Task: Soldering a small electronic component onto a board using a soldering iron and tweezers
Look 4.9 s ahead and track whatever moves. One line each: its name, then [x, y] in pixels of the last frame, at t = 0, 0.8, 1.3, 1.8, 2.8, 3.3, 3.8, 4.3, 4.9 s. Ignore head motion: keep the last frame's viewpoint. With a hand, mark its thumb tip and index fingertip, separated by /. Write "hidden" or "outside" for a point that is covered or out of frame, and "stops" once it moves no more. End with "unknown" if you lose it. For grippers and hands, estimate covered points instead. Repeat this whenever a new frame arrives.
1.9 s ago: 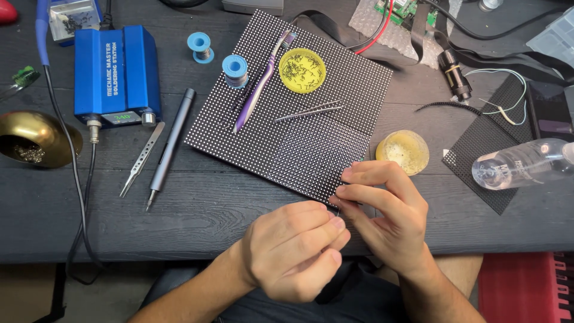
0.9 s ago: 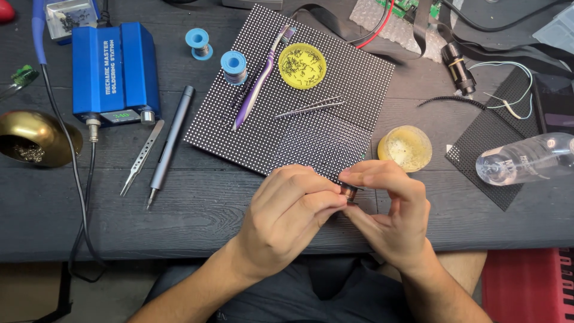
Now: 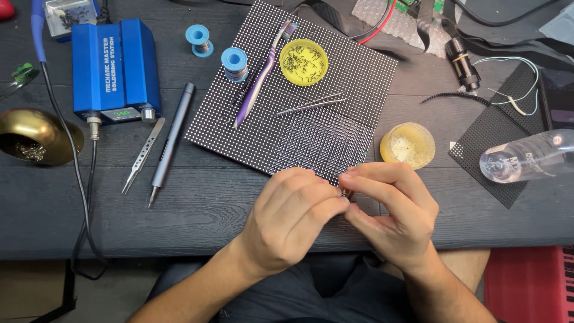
small round silver component with red-printed label: [346, 191] [340, 183] [334, 181] [340, 179] [342, 173] stops
left hand: [334, 212]/[344, 202] [289, 192]/[281, 183] [312, 164]/[320, 160] [322, 184]/[333, 168] [337, 183]/[347, 159] [332, 183]/[349, 161] [331, 188]/[350, 161] [335, 182]/[348, 171] [340, 187]/[349, 170]
right hand: [342, 196]/[349, 180] [340, 193]/[350, 190] [335, 193]/[343, 188] [340, 210]/[347, 177] [360, 216]/[375, 160] [359, 215]/[374, 164] stops

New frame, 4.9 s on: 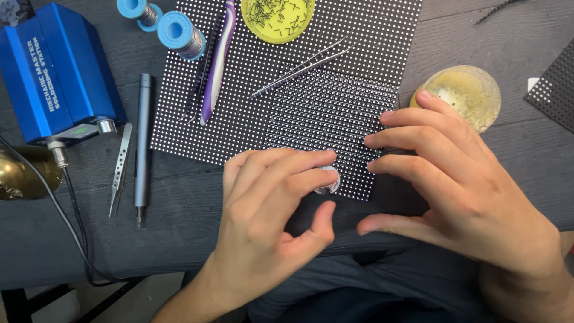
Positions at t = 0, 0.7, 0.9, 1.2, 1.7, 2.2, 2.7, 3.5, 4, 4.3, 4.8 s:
small round silver component with red-printed label: [328, 180] [332, 177] [347, 171] [348, 176] [347, 175] [347, 169] [347, 167] [346, 173] [343, 175] [342, 176] [339, 180]
left hand: [329, 197]/[334, 178] [255, 173]/[278, 171] [277, 189]/[295, 190] [311, 207]/[327, 207] [323, 216]/[327, 222] [323, 207]/[324, 214] [326, 203]/[327, 214] [323, 210]/[327, 214] [338, 209]/[325, 220] [303, 241]/[293, 234] [264, 231]/[245, 227]
right hand: [359, 227]/[376, 161] [330, 199]/[321, 178] [343, 194]/[342, 179] [351, 196]/[345, 180] [337, 205]/[346, 189] [337, 193]/[349, 177] [347, 189]/[348, 187] [351, 196]/[340, 178] [347, 199]/[346, 182] [345, 195]/[341, 181] [344, 196]/[330, 181]

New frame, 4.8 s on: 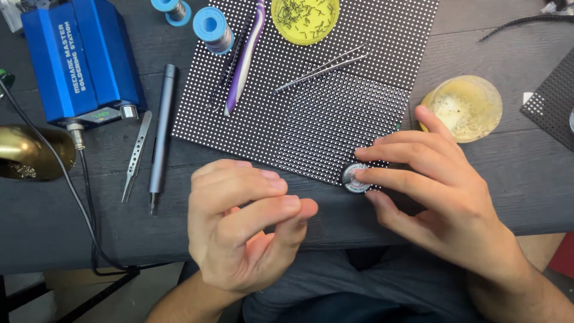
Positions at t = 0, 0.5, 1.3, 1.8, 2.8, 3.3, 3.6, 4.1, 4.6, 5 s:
blue spool of solder wire: [213, 30] [213, 30] [213, 30] [213, 30] [213, 30] [213, 30] [213, 30] [211, 33] [247, 210] [364, 287]
left hand: [305, 211]/[289, 206] [320, 206]/[304, 205] [346, 246]/[312, 237] outside unknown
right hand: [368, 189]/[357, 173] [368, 184]/[358, 175] [443, 221]/[447, 206] [545, 267]/[508, 235] outside outside outside [164, 85]/[199, 55] outside outside

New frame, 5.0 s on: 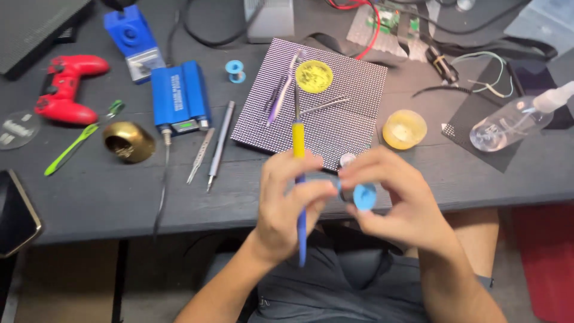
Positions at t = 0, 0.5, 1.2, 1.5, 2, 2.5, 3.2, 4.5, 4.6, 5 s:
blue and yellow soldering iron: [300, 170] [316, 163] [290, 152] [295, 148] [329, 156] [334, 157] [324, 152] [329, 161] stops
blue spool of solder wire: [359, 195] [396, 197] [377, 196] [380, 198] [379, 185] stops
left hand: [327, 195]/[331, 187] [326, 179]/[322, 176] [288, 153]/[280, 153] [285, 156]/[280, 149] [352, 159]/[343, 150] [347, 157]/[343, 159] [344, 149]/[335, 147] [343, 156]/[337, 164] stops
right hand: [345, 204]/[344, 186] [376, 188]/[394, 174] [357, 178]/[370, 168] [357, 181]/[373, 172] [358, 163]/[355, 146] [357, 161]/[357, 147] [357, 163]/[356, 148] [356, 164]/[356, 151] [351, 165]/[356, 152] [351, 164]/[355, 151]

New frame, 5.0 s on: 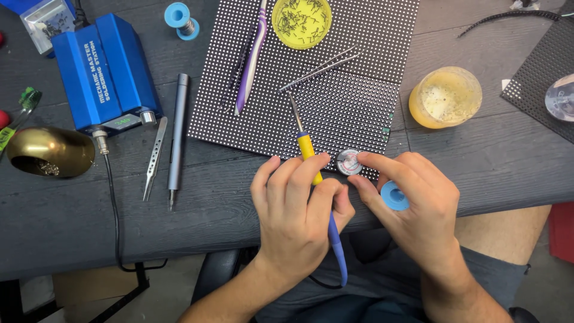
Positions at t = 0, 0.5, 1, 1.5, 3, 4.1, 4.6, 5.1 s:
blue and yellow soldering iron: [318, 184] [266, 192] [250, 210] [229, 173] [263, 162] stops
blue spool of solder wire: [396, 195] [394, 193] [399, 193] [399, 208] [380, 205] [379, 203] [380, 201] [413, 210]
left hand: [336, 179]/[332, 190] [281, 191]/[264, 196] [255, 228]/[235, 211] [219, 172]/[217, 152] [264, 157]/[259, 151] stops
right hand: [354, 175]/[361, 157] [346, 179]/[359, 152] [363, 171]/[360, 152] [375, 202]/[386, 189] [348, 189]/[382, 189] [349, 185]/[381, 188] [348, 184]/[380, 184] [387, 190]/[418, 188]

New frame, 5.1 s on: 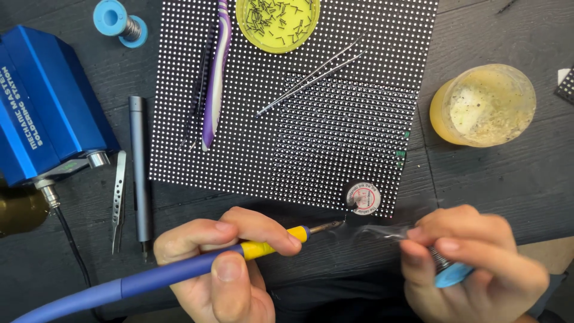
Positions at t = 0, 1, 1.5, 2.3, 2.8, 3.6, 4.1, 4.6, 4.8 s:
blue and yellow soldering iron: [229, 255] [172, 286] [158, 301] [173, 304] [182, 304] [183, 294] [201, 274] [221, 256] [223, 256]
blue spool of solder wire: [448, 269] [488, 172] stops
black curved tweezers: [203, 84] [203, 84] [190, 91] [169, 103] [154, 96] outside [391, 249] [382, 243] [381, 241]
purple and white toothbrush: [221, 58] [221, 58] [221, 58] [240, 88] [243, 50] stops
left hand: [225, 256]/[226, 233] [185, 296]/[212, 255] [165, 314]/[191, 272] [182, 313]/[210, 276] [190, 310]/[222, 271] [198, 297]/[211, 265] [213, 269]/[213, 240] [224, 257]/[218, 228] [230, 255]/[221, 229]
right hand: [411, 242]/[457, 247] [438, 276]/[444, 255] [180, 85]/[170, 97] [170, 83]/[179, 71] [186, 97]/[183, 86] unknown

